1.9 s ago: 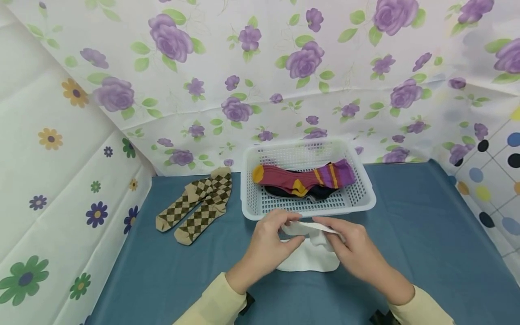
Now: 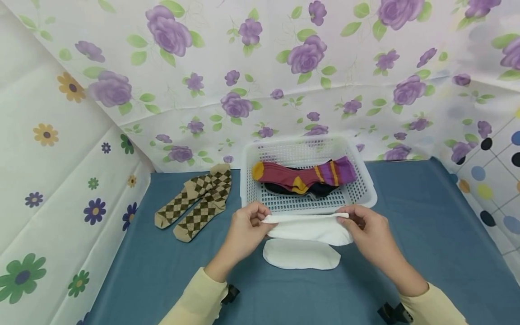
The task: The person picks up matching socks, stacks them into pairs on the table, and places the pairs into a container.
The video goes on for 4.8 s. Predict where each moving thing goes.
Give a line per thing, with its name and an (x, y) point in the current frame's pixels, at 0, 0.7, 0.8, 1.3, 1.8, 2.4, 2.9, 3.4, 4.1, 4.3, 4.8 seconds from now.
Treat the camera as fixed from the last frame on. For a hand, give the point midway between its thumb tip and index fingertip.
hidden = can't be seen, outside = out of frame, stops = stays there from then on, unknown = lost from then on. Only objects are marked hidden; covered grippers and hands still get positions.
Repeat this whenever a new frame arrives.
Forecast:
white ankle sock: (309, 228) (306, 239) (305, 242) (301, 248) (301, 251) stops
left hand: (271, 220) (274, 234) (273, 235) (272, 241) (273, 246) (270, 239) (272, 248) (271, 251) (267, 238) (268, 240) (268, 247)
right hand: (332, 213) (328, 226) (326, 229) (318, 237) (318, 240) (318, 241) (318, 254) (320, 253) (322, 246) (320, 247) (316, 244)

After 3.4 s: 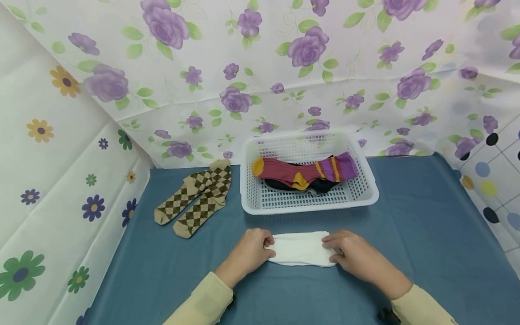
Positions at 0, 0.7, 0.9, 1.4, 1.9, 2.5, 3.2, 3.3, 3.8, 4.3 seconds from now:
white ankle sock: (301, 247) (300, 247) (300, 247) (299, 249) (298, 250) (296, 225) (301, 160) (301, 158) (301, 154) (305, 164)
white ankle sock: (301, 263) (301, 262) (301, 262) (299, 263) (298, 266) (298, 242) (301, 167) (300, 165) (301, 159) (305, 165)
left hand: (271, 247) (267, 234) (268, 236) (268, 243) (270, 238) (263, 217) (266, 155) (267, 152) (271, 150) (271, 156)
right hand: (321, 249) (323, 243) (321, 244) (316, 240) (317, 246) (319, 223) (324, 157) (323, 154) (320, 150) (324, 158)

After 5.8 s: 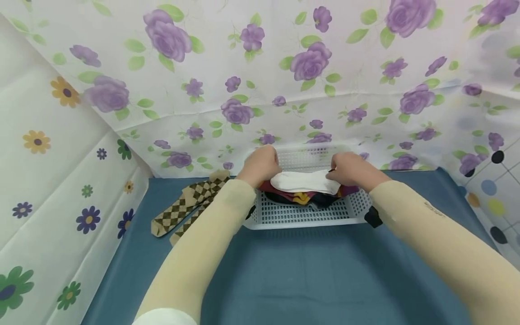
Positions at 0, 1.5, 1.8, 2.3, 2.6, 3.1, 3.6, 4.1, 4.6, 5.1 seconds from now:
brown argyle sock: (195, 218) (195, 218) (195, 218) (195, 218) (219, 199) (222, 204) (221, 215) (247, 250) (305, 273) (305, 266)
left hand: (271, 168) (247, 235) (229, 218) (219, 204) (217, 207) (218, 212) (214, 211) (235, 209) (287, 230) (284, 227)
right hand: (326, 175) (337, 240) (336, 244) (333, 249) (332, 250) (333, 252) (331, 255) (321, 250) (307, 238) (311, 251)

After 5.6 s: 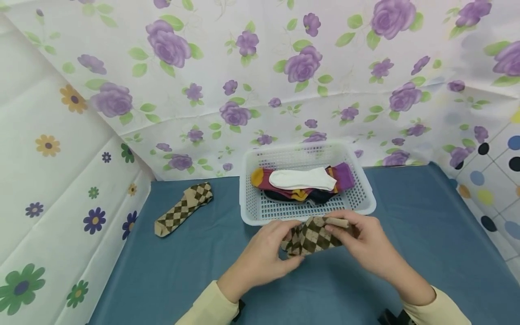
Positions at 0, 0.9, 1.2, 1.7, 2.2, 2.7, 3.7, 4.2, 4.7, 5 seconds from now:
brown argyle sock: (312, 236) (317, 236) (310, 237) (304, 250) (302, 259) (301, 262) (302, 259) (303, 260) stops
left hand: (299, 236) (284, 244) (266, 240) (251, 243) (253, 247) (250, 243) (264, 256) (263, 255) (237, 228) (205, 196)
right hand: (321, 222) (343, 220) (352, 217) (351, 231) (354, 248) (347, 246) (341, 255) stops

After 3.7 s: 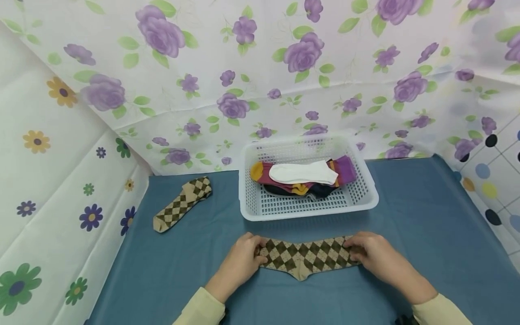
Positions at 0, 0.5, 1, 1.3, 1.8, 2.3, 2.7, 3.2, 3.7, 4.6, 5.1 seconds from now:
brown argyle sock: (303, 256) (305, 259) (305, 270) stops
brown argyle sock: (182, 203) (182, 203) (182, 203) (182, 203) (192, 192) (199, 197) (204, 204) (208, 204) (242, 216) (304, 237) (310, 242)
left hand: (264, 251) (264, 250) (236, 223) (203, 191) (200, 185) (200, 196) (202, 203) (209, 200) (238, 213) (298, 228) (309, 229)
right hand: (341, 249) (343, 252) (342, 252) (342, 251) (343, 251) (343, 250) (342, 246) (341, 239) (340, 235) (310, 236) (305, 234)

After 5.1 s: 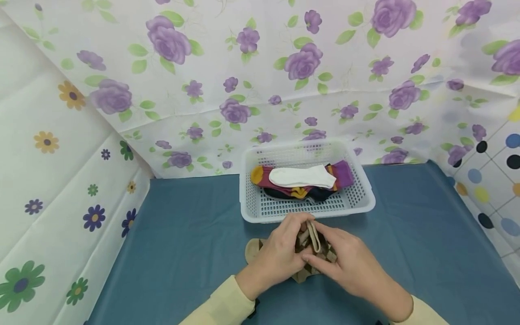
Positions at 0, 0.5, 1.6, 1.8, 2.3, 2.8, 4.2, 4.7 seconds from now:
brown argyle sock: (310, 237) (315, 226) (305, 240) (300, 241) (296, 236) (301, 257) (303, 249) (303, 253)
left hand: (308, 229) (299, 222) (285, 246) (272, 247) (259, 232) (262, 248) (248, 234) (248, 242)
right hand: (305, 235) (337, 214) (348, 223) (348, 225) (348, 228) (352, 244) (351, 234) (347, 239)

